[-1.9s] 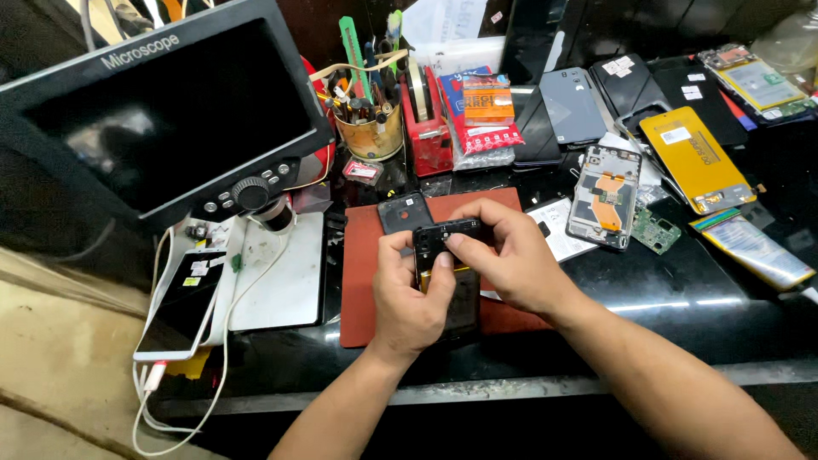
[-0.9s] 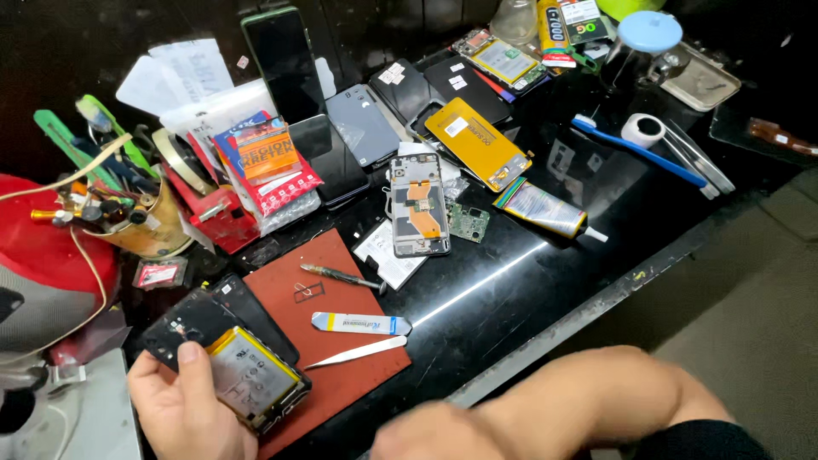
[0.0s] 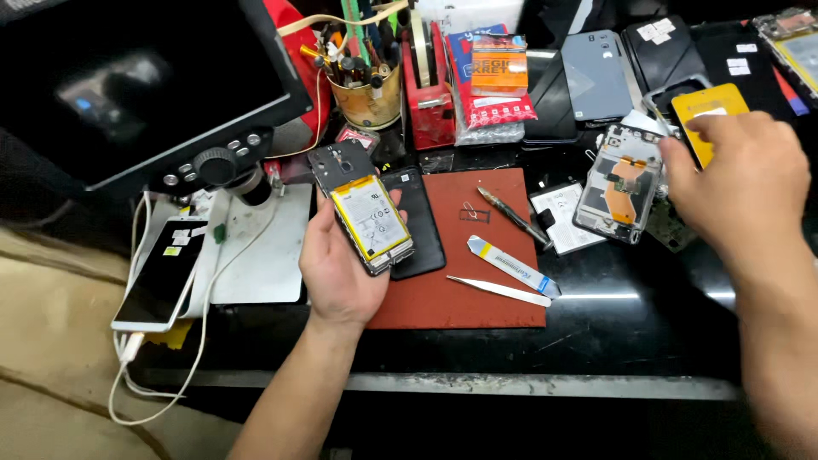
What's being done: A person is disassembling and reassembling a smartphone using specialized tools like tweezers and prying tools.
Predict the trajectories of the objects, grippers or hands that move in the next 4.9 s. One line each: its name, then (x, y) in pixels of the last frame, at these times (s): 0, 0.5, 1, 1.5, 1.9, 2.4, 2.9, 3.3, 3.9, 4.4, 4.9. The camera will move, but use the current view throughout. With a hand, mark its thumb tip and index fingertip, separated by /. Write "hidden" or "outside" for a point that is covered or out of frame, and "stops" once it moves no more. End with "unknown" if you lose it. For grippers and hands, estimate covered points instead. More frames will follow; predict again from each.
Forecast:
smartphone body: (362, 207) (347, 244) (330, 271) (357, 250) (363, 249) (361, 247) (373, 234) (366, 222) (427, 259) (416, 290) (430, 265)
dark phone back cover: (414, 225) (414, 225) (371, 220) (358, 250) (365, 250) (361, 249) (373, 236) (369, 224) (429, 258) (415, 288) (431, 263)
left hand: (326, 200)/(335, 162) (351, 240)/(293, 193) (336, 272)/(308, 230) (378, 262)/(345, 213) (394, 278)/(347, 206) (392, 278)/(341, 201) (388, 234)/(340, 176) (408, 245)/(331, 174) (443, 279)/(385, 212) (392, 257)/(395, 239) (401, 268)/(411, 245)
right hand: (666, 139)/(692, 123) (424, 224)/(441, 219) (401, 220)/(405, 194) (384, 300)/(358, 251) (399, 315)/(372, 256) (403, 315)/(373, 253) (407, 299)/(405, 238) (421, 290)/(410, 240) (455, 252)/(441, 216) (448, 267)/(428, 245) (482, 239)/(461, 220)

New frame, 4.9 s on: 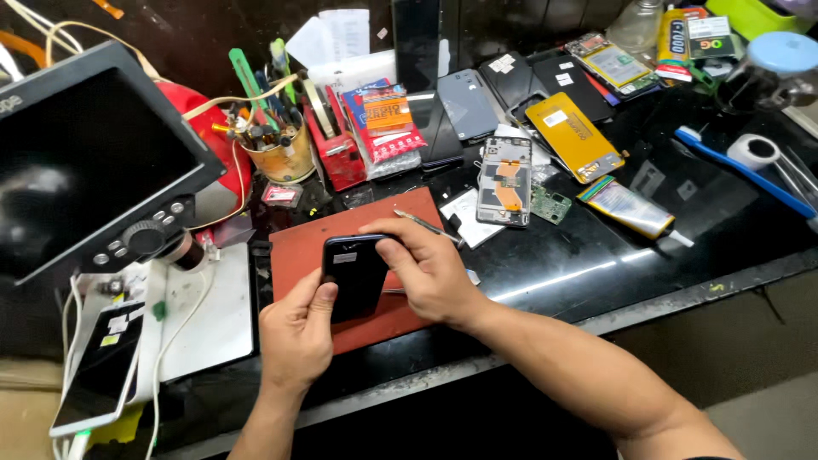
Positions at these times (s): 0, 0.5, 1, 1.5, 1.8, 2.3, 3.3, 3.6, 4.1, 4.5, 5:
smartphone body: (354, 275) (376, 237) (346, 249) (351, 272) (361, 258) (348, 278) (350, 294) stops
dark phone back cover: (354, 272) (376, 234) (345, 245) (350, 269) (360, 255) (347, 275) (350, 294) stops
left hand: (332, 286)/(338, 266) (325, 293)/(337, 270) (298, 284)/(303, 272) (318, 272)/(330, 255) (337, 274)/(342, 252) (308, 307)/(314, 291) (302, 289)/(327, 291) (301, 290)/(316, 306) (298, 291)/(308, 311) stops
right hand: (386, 240)/(368, 230) (430, 193)/(418, 178) (395, 222)/(405, 189) (377, 258)/(370, 250) (381, 255)/(376, 239) (374, 274)/(382, 231) (333, 323)/(352, 347) (348, 314)/(375, 334) (324, 324)/(364, 344) stops

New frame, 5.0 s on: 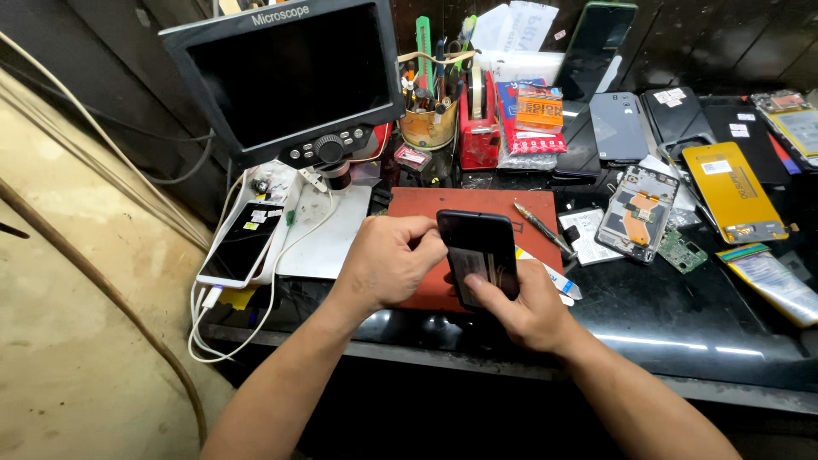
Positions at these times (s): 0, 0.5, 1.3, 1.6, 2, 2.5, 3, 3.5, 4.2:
smartphone body: (481, 258) (492, 258) (484, 258) (485, 257) (485, 258) (492, 252) (506, 257) (614, 212) (806, 105)
dark phone back cover: (481, 258) (492, 258) (484, 258) (485, 257) (485, 258) (492, 252) (506, 257) (614, 212) hidden
left hand: (434, 237)/(439, 257) (448, 238)/(462, 253) (447, 243)/(460, 247) (441, 246)/(456, 241) (446, 238)/(466, 236) (449, 234)/(457, 223) (455, 249)/(463, 252) (452, 243)/(454, 229) (453, 196)/(465, 192)
right hand: (461, 275)/(480, 300) (489, 275)/(474, 281) (460, 276)/(471, 296) (462, 276)/(471, 294) (461, 280)/(456, 289) (465, 274)/(462, 280) (486, 276)/(488, 276) (622, 220)/(571, 198) (780, 122)/outside

